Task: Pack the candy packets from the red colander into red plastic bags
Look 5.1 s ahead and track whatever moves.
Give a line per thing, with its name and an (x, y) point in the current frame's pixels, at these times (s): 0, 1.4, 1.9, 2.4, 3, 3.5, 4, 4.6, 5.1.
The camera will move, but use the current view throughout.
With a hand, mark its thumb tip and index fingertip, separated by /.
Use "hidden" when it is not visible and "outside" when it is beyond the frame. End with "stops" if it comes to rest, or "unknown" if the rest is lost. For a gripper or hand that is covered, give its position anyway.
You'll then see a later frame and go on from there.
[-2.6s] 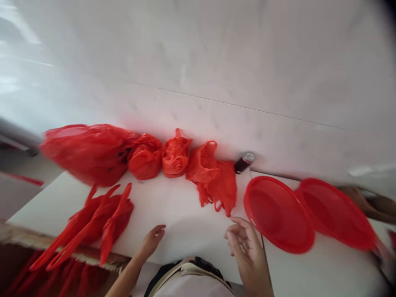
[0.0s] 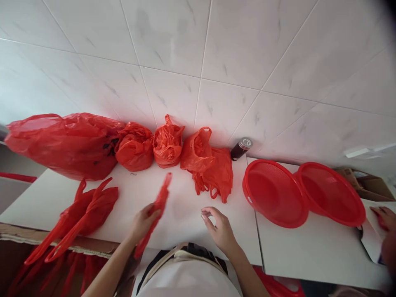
small red plastic bag of candy: hidden (192, 221) (196, 215) (200, 219) (207, 224) (210, 229) (218, 217) (218, 233) (219, 218)
right hand: (204, 216)/(200, 212) (205, 217)/(206, 219) (209, 218)/(211, 208) (210, 224)/(207, 221) (238, 219)/(237, 221) (247, 214)/(244, 213) (236, 219)/(237, 201) (212, 223)/(206, 219) unknown

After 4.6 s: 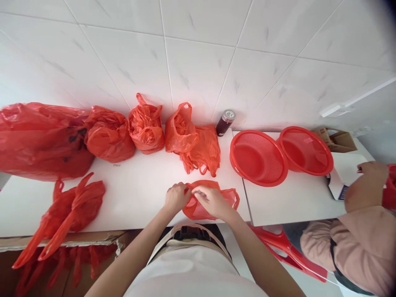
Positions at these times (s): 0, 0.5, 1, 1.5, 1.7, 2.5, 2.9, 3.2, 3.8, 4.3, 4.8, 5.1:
small red plastic bag of candy: (206, 202) (207, 190) (204, 187) (205, 187) (205, 187) (196, 187) (203, 188) stops
left hand: (188, 190)/(188, 193) (180, 197)/(190, 189) (192, 192)/(198, 185) (195, 197)/(192, 198) (195, 196)/(191, 196) (190, 205)/(193, 190) (186, 207)/(188, 209) (188, 206)/(190, 207) (190, 193)/(193, 191) (194, 188)/(196, 195) stops

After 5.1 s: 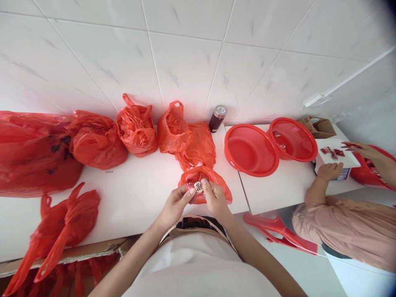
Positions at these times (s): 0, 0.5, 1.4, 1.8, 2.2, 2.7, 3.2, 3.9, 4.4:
left hand: (196, 188)/(197, 196) (192, 186)/(187, 205) (199, 193)/(196, 203) (200, 195)/(197, 207) (187, 197)/(188, 190) (185, 196)/(184, 186) (192, 185)/(196, 191) (194, 185)/(200, 192) (198, 188)/(200, 197)
right hand: (203, 180)/(200, 194) (201, 179)/(203, 198) (201, 180)/(198, 197) (200, 179)/(199, 192) (206, 186)/(205, 186) (198, 185)/(197, 184) (202, 180)/(204, 186) (202, 179)/(197, 194) (202, 178)/(202, 197)

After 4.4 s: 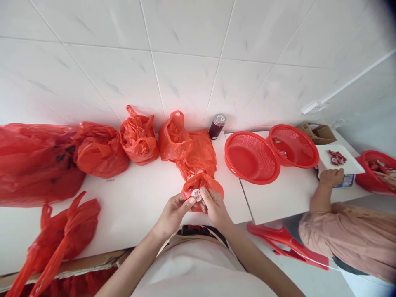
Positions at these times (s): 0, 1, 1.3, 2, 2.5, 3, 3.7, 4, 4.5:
small red plastic bag of candy: (203, 190) (201, 195) (200, 196) (201, 195) (204, 192) (204, 192) (201, 198) (200, 198) (195, 196)
yellow and red candy packet: hidden hidden hidden (197, 191) (192, 195) (191, 197) (194, 198) (194, 198) hidden
left hand: (198, 197)/(201, 207) (181, 205)/(182, 206) (180, 203)/(181, 203) (182, 202)/(183, 199) (189, 190)/(187, 197) (188, 190)/(186, 196) (190, 206)/(187, 201) (184, 207)/(182, 202) (188, 193)/(185, 193)
right hand: (202, 187)/(203, 206) (192, 194)/(193, 191) (203, 193)/(205, 191) (199, 194)/(195, 194) (197, 193)/(198, 205) (196, 194)/(196, 206) (213, 203)/(212, 196) (224, 198)/(222, 199) (216, 189)/(214, 189)

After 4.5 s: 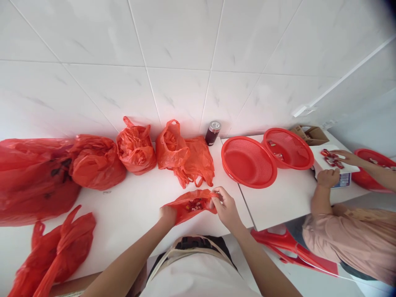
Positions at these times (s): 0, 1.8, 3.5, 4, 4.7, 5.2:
small red plastic bag of candy: (193, 205) (168, 222) (166, 227) (175, 211) (177, 238) (187, 229)
left hand: (187, 202)/(184, 202) (174, 226)/(176, 230) unknown
right hand: (213, 196)/(212, 196) (157, 254)/(157, 251) (169, 216)/(178, 225) (203, 186)/(204, 194) (186, 208)/(190, 215) (198, 193)/(198, 197)

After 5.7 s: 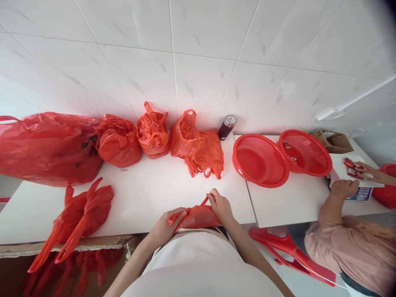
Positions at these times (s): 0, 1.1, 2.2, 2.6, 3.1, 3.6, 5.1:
small red plastic bag of candy: (198, 217) (185, 202) (149, 209) (110, 206) (113, 205) stops
empty red plastic bag: (208, 153) (208, 153) (208, 153) (208, 153) (208, 153) (208, 153) (204, 187)
left hand: (188, 211)/(195, 213) (158, 210)/(165, 209) (145, 205)/(146, 203) (105, 208)/(103, 204) (152, 211)/(154, 209) (187, 192)/(188, 190) (202, 189)/(200, 190)
right hand: (209, 195)/(209, 199) (212, 182)/(211, 187) (192, 193)/(192, 194) (190, 195)/(190, 196) (194, 198)/(194, 200) (221, 185)/(217, 183) (234, 179)/(229, 178)

